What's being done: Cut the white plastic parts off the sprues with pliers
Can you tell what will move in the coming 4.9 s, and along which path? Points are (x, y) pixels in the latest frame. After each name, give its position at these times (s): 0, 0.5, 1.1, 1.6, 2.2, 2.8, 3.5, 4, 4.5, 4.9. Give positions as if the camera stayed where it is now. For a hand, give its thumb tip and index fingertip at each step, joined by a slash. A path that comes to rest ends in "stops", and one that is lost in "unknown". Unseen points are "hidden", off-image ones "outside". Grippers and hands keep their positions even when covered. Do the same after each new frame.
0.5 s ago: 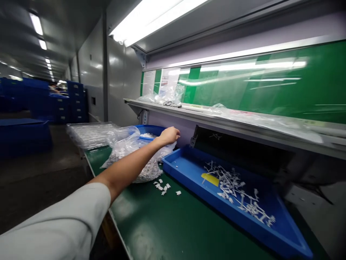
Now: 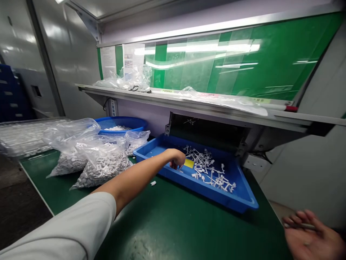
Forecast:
cutting pliers: (301, 225) (262, 212) (215, 196) (204, 212) (198, 210) (198, 211) (198, 212) (202, 209) (203, 215) (206, 209)
white plastic sprue: hidden (197, 164) (201, 211) (190, 185) (191, 189) (191, 191) (191, 191) (178, 184) (177, 196) (179, 197)
left hand: (179, 171)/(180, 171) (194, 167)/(195, 169) (191, 215)/(194, 208) (186, 197)/(185, 196) (186, 200)/(186, 198) (186, 202)/(187, 201) (186, 202)/(187, 202) (187, 204)/(189, 203) (150, 135)/(151, 135) (185, 194)/(188, 193)

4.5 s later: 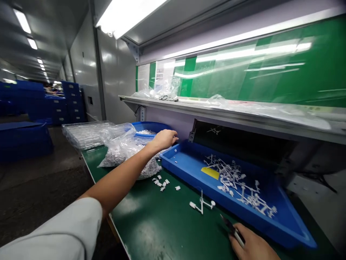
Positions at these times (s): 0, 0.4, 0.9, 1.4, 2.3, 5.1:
cutting pliers: (234, 231) (237, 225) (238, 224) (232, 226) (227, 221) hidden
white plastic sprue: (202, 204) (204, 205) (202, 226) (216, 224) (224, 223) hidden
left hand: (178, 139)/(178, 139) (213, 202)/(216, 203) (219, 224)/(223, 227) (214, 201)/(211, 202) (216, 200)/(211, 205) unknown
right hand: (231, 232)/(230, 233) (238, 230)/(240, 239) (240, 228)/(242, 239) (231, 229)/(227, 223) (230, 229)/(228, 222) unknown

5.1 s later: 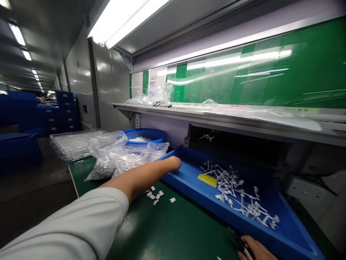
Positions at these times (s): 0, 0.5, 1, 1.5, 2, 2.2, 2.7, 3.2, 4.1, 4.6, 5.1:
cutting pliers: hidden hidden hidden (240, 243) (249, 234) (254, 232) (234, 245) (233, 247) hidden hidden outside
white plastic sprue: hidden outside outside outside (231, 234) (231, 229) (227, 218) (227, 220) hidden hidden hidden
white plastic sprue: (207, 137) (207, 137) (207, 137) (207, 137) (207, 137) (207, 137) (207, 137) (207, 137) (201, 143) (204, 177) (208, 179)
small rectangular white plastic part: hidden hidden hidden hidden hidden hidden (217, 228) (218, 230) (141, 208) stops

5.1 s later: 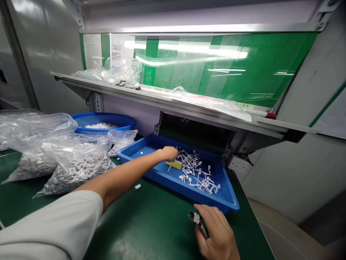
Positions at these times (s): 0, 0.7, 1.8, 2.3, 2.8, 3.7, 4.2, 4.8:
cutting pliers: (198, 222) (189, 220) (159, 218) (171, 215) (180, 213) (151, 186) (166, 196) (183, 208)
white plastic sprue: (174, 163) (173, 211) (148, 191) (141, 194) (141, 194) (141, 194) (141, 194) outside
left hand: (181, 160)/(179, 158) (163, 230)/(167, 215) (139, 211)/(145, 208) (132, 180)/(135, 181) (148, 158)/(151, 159) (166, 192)/(164, 199) (125, 185)/(136, 182) outside/(112, 259)
right hand: (202, 219)/(196, 205) (175, 216)/(180, 206) (157, 224)/(155, 215) unknown

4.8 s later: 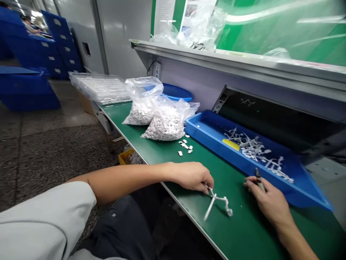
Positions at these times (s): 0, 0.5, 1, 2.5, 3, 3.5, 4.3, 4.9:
cutting pliers: (259, 181) (248, 184) (246, 182) (261, 178) (262, 186) (275, 180) (255, 180) (258, 181)
white plastic sprue: (217, 201) (246, 179) (246, 179) (248, 181) (247, 177) (246, 161) (254, 161) (257, 165)
left hand: (211, 193)/(213, 190) (239, 166)/(236, 167) (242, 162)/(233, 165) (208, 109)/(207, 111) (246, 188)/(241, 188) (266, 172)/(264, 178) (246, 166)/(247, 166) (246, 170)/(250, 169)
right hand: (249, 180)/(248, 180) (243, 186)/(241, 180) (243, 183)/(239, 176) (260, 183)/(256, 187) (252, 185)/(251, 184) (256, 174)/(253, 173) (253, 183)/(250, 182) (255, 183)/(250, 180)

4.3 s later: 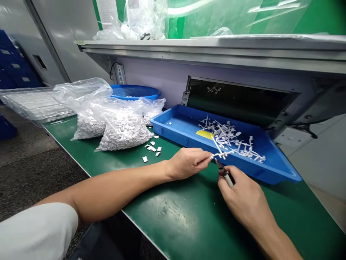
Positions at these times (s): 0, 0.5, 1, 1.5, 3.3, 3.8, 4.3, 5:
cutting pliers: (224, 173) (226, 174) (226, 174) (228, 174) hidden (302, 167) (264, 169) (232, 174)
white plastic sprue: (222, 152) (224, 155) (223, 155) (224, 155) (310, 200) hidden hidden hidden
white plastic sprue: hidden hidden hidden hidden hidden (258, 138) (233, 159) (229, 151)
left hand: (210, 160)/(213, 159) (210, 166)/(216, 162) (218, 166)/(220, 163) (219, 166)/(219, 164) (223, 135)/(224, 135) (248, 122)/(244, 126) (224, 174)/(223, 174) (219, 165)/(224, 161)
right hand: (223, 177)/(221, 176) (224, 177)/(220, 174) (227, 178)/(222, 170) (228, 178)/(224, 171) (319, 210)/(312, 203) (275, 160)/(272, 158) (240, 164)/(242, 162) (235, 180)/(230, 173)

